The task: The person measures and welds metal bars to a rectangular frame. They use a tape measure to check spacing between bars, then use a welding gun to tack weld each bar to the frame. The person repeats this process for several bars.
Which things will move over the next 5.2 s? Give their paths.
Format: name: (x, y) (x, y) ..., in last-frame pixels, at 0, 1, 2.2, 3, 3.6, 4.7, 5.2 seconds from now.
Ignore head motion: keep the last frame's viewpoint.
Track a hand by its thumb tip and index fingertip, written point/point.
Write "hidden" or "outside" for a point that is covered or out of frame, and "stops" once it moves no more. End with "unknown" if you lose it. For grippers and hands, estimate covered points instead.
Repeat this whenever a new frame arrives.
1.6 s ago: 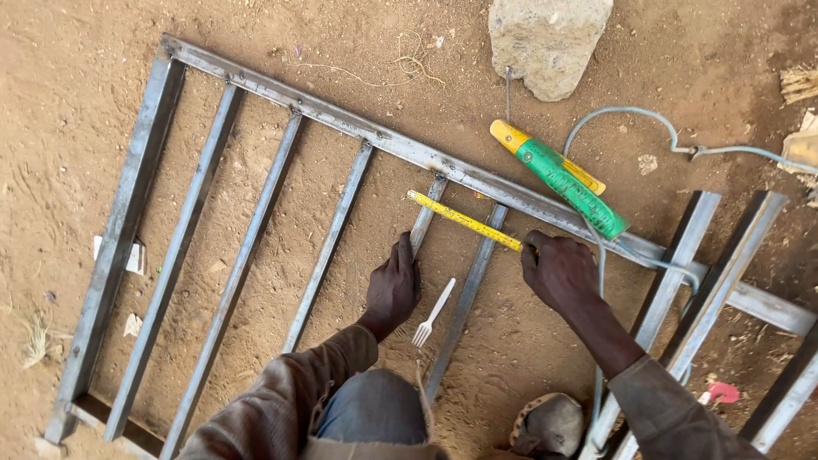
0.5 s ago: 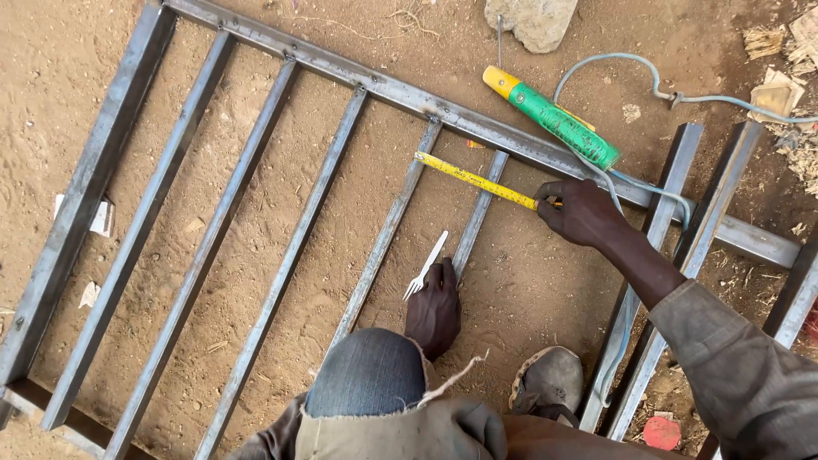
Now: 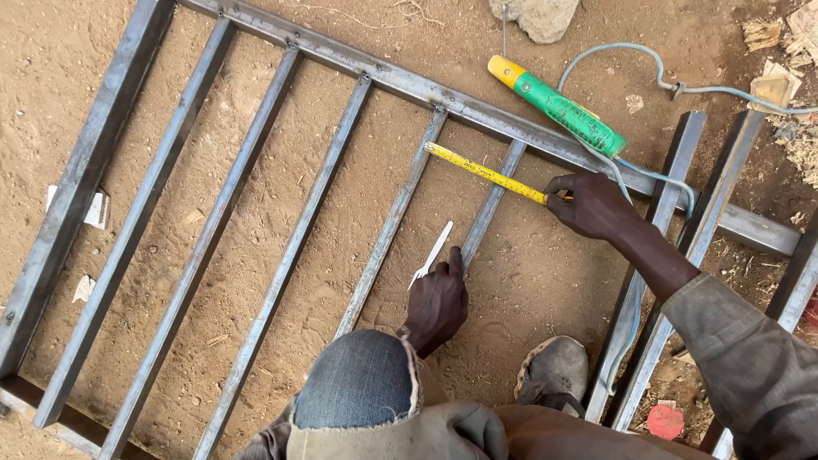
orange tape measure with yellow blade: (534, 195) (531, 192) (532, 190) (541, 175) stops
square steel bar: (477, 234) (476, 245) (481, 246) stops
left hand: (463, 291)/(454, 249) (475, 270)/(465, 235) (479, 270)/(472, 228) stops
right hand: (547, 195)/(545, 196) (543, 193)/(543, 195) (548, 186)/(543, 190) (560, 181)/(554, 178) stops

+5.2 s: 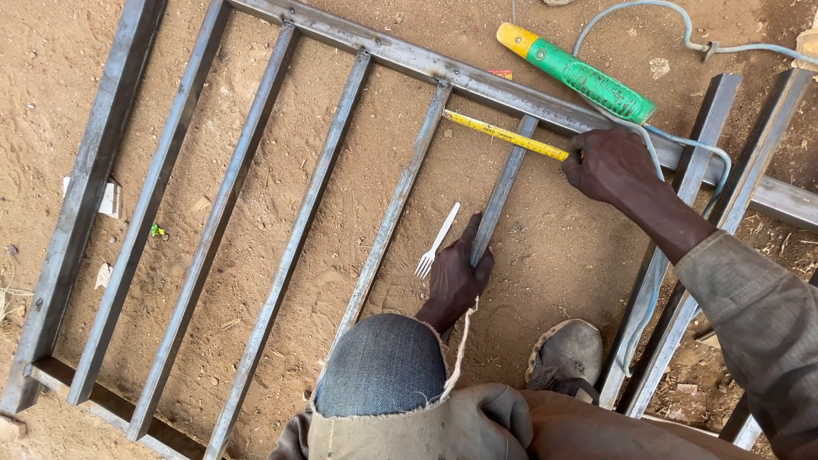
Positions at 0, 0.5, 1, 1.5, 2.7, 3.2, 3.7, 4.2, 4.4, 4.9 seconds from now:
orange tape measure with yellow blade: (552, 152) (553, 151) (548, 158) (547, 199) (554, 229) stops
green and yellow welding electrode holder: (576, 74) (576, 74) (576, 74) (576, 74) (624, 147) (612, 151) (604, 160) (594, 178) (578, 199) (569, 198)
right hand: (575, 156)/(571, 159) (574, 157)/(570, 160) (560, 158)/(553, 159) (534, 212)/(534, 178) (593, 168)/(632, 136) (580, 161)/(618, 127) (575, 169)/(613, 137) (561, 186)/(594, 154) (549, 201)/(580, 167) (544, 202)/(572, 161)

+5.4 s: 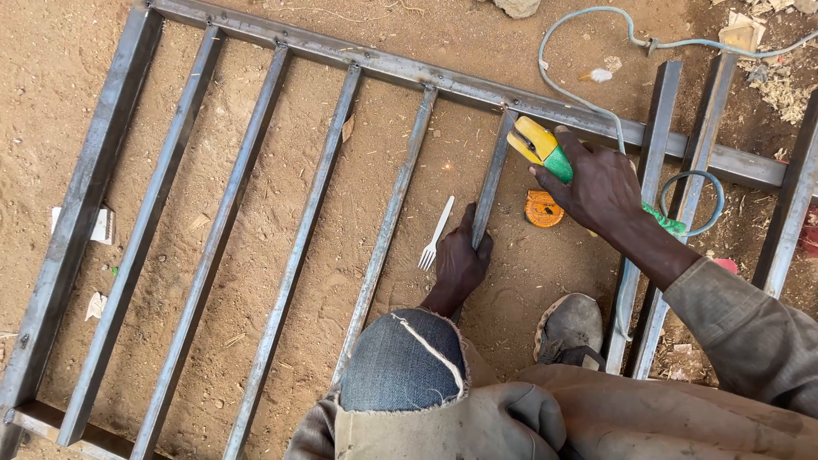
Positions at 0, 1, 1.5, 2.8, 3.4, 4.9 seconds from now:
green and yellow welding electrode holder: (559, 164) (558, 165) (559, 159) (579, 141) (562, 158) (582, 156)
right hand: (534, 171)/(559, 138) (537, 173)/(558, 139) (536, 161)/(559, 131) (553, 132)/(573, 128) (540, 160)/(565, 133) (556, 156)/(578, 136)

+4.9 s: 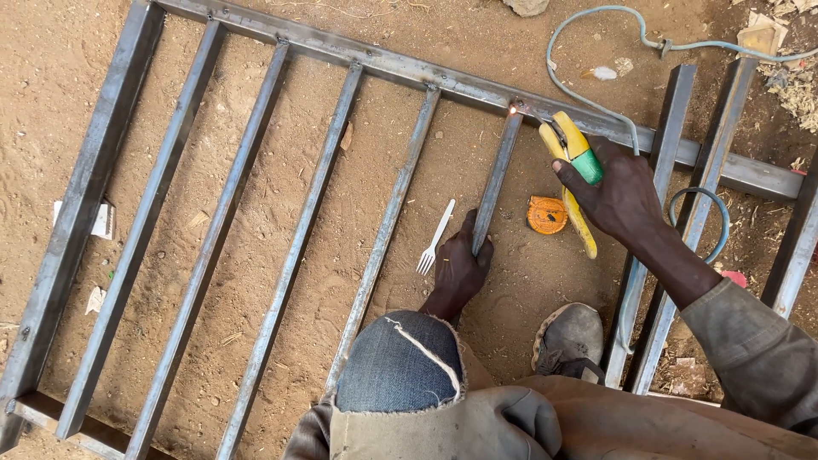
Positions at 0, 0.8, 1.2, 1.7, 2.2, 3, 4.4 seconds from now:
green and yellow welding electrode holder: (585, 165) (573, 173) (574, 173) (577, 174) (577, 168) (576, 169) (665, 50)
right hand: (558, 165)/(582, 144) (547, 175)/(574, 145) (549, 173)/(577, 148) (551, 173)/(581, 147) (550, 167)/(578, 142) (549, 167)/(578, 142) (634, 65)/(676, 19)

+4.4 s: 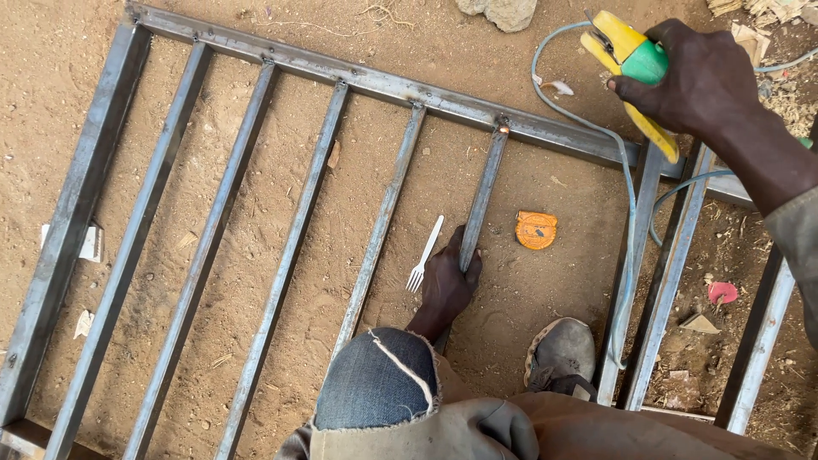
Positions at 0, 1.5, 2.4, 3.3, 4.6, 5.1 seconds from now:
orange tape measure with yellow blade: (536, 230) (536, 230) (536, 230) (536, 230) (533, 217) (577, 222)
green and yellow welding electrode holder: (644, 66) (686, 68) stops
square steel bar: (470, 239) (479, 232) (480, 299) stops
square steel bar: (631, 262) (631, 262) (631, 262) (609, 217) (630, 310) (630, 310)
left hand: (479, 251)/(465, 222) (475, 257)/(463, 227) (474, 255)/(462, 226) (505, 224)/(480, 208) (507, 254)/(493, 230) (595, 210)/(574, 213)

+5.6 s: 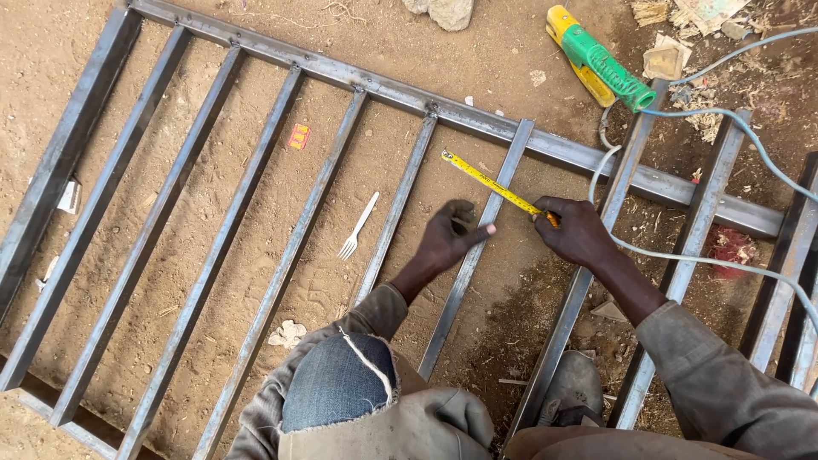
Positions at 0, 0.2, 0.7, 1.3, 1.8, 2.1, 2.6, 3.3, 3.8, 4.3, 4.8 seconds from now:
orange tape measure with yellow blade: (530, 210) (540, 210) (538, 211) (519, 182) (468, 158) (463, 155) (503, 164) (516, 177) (539, 173) (527, 169) (526, 167)
square steel bar: (474, 253) (469, 236) (459, 248) (461, 250) (472, 241) (471, 240) (475, 237) (472, 241) (474, 239) (480, 223) (482, 216)
left hand: (495, 226)/(471, 207) (483, 238)/(471, 216) (473, 253)/(460, 223) (476, 258)/(465, 233) (484, 255)/(472, 240) (480, 255)/(470, 242) (484, 253)/(471, 246) (481, 253)/(469, 249) (483, 251)/(470, 248) (490, 233)/(472, 235) (491, 227)/(474, 227)
right hand: (540, 222)/(532, 212) (553, 217)/(547, 217) (541, 214)/(537, 214) (528, 184)/(529, 187) (483, 157)/(488, 162) (481, 158)/(484, 155) (521, 165)/(521, 165) (535, 178)/(539, 177) (559, 176)/(560, 179) (548, 171)/(546, 175) (547, 171)/(544, 174)

